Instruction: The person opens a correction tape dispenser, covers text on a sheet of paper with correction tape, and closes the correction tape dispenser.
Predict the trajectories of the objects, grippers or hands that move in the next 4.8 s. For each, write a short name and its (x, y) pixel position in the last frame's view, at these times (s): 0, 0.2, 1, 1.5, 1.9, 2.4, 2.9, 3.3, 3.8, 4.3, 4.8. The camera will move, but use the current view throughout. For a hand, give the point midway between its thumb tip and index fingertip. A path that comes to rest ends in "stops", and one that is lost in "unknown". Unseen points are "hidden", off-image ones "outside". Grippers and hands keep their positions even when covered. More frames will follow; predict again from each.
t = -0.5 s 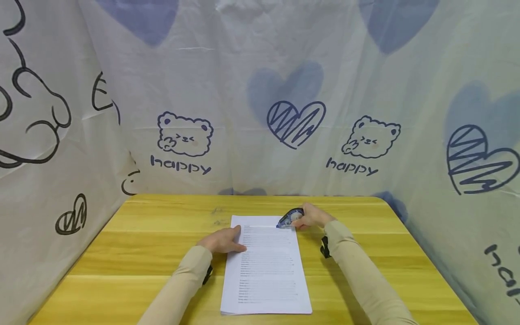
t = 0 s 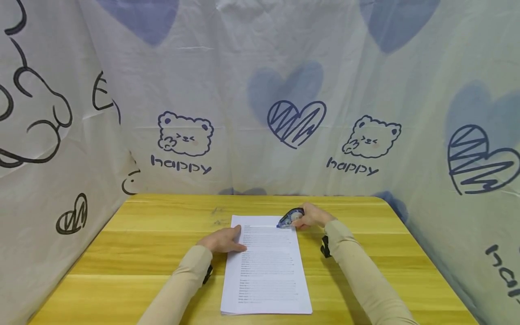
blue correction tape dispenser: (291, 218) (291, 217) (295, 215) (294, 215) (294, 214) (294, 214) (291, 212) (287, 213) (282, 215) (278, 215) (275, 216)
right hand: (290, 220) (290, 220) (292, 218) (291, 218) (290, 218) (289, 217) (287, 214) (283, 215) (278, 217) (274, 215) (272, 218)

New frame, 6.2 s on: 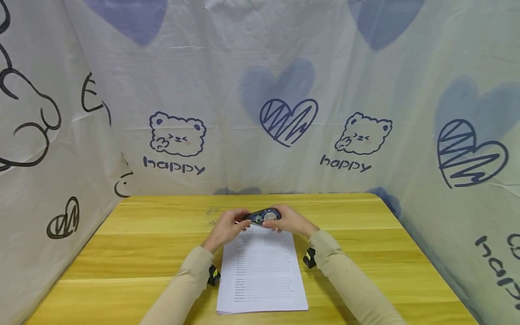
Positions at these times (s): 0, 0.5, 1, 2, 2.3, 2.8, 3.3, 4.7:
blue correction tape dispenser: (264, 217) (257, 217) (253, 219) (249, 220) (247, 219) (239, 220) (230, 219) (207, 216)
left hand: (251, 216) (244, 209) (244, 203) (249, 204) (247, 203) (243, 207) (234, 210) (207, 215)
right hand: (261, 218) (262, 218) (256, 224) (251, 229) (250, 228) (256, 227) (266, 218) (282, 216)

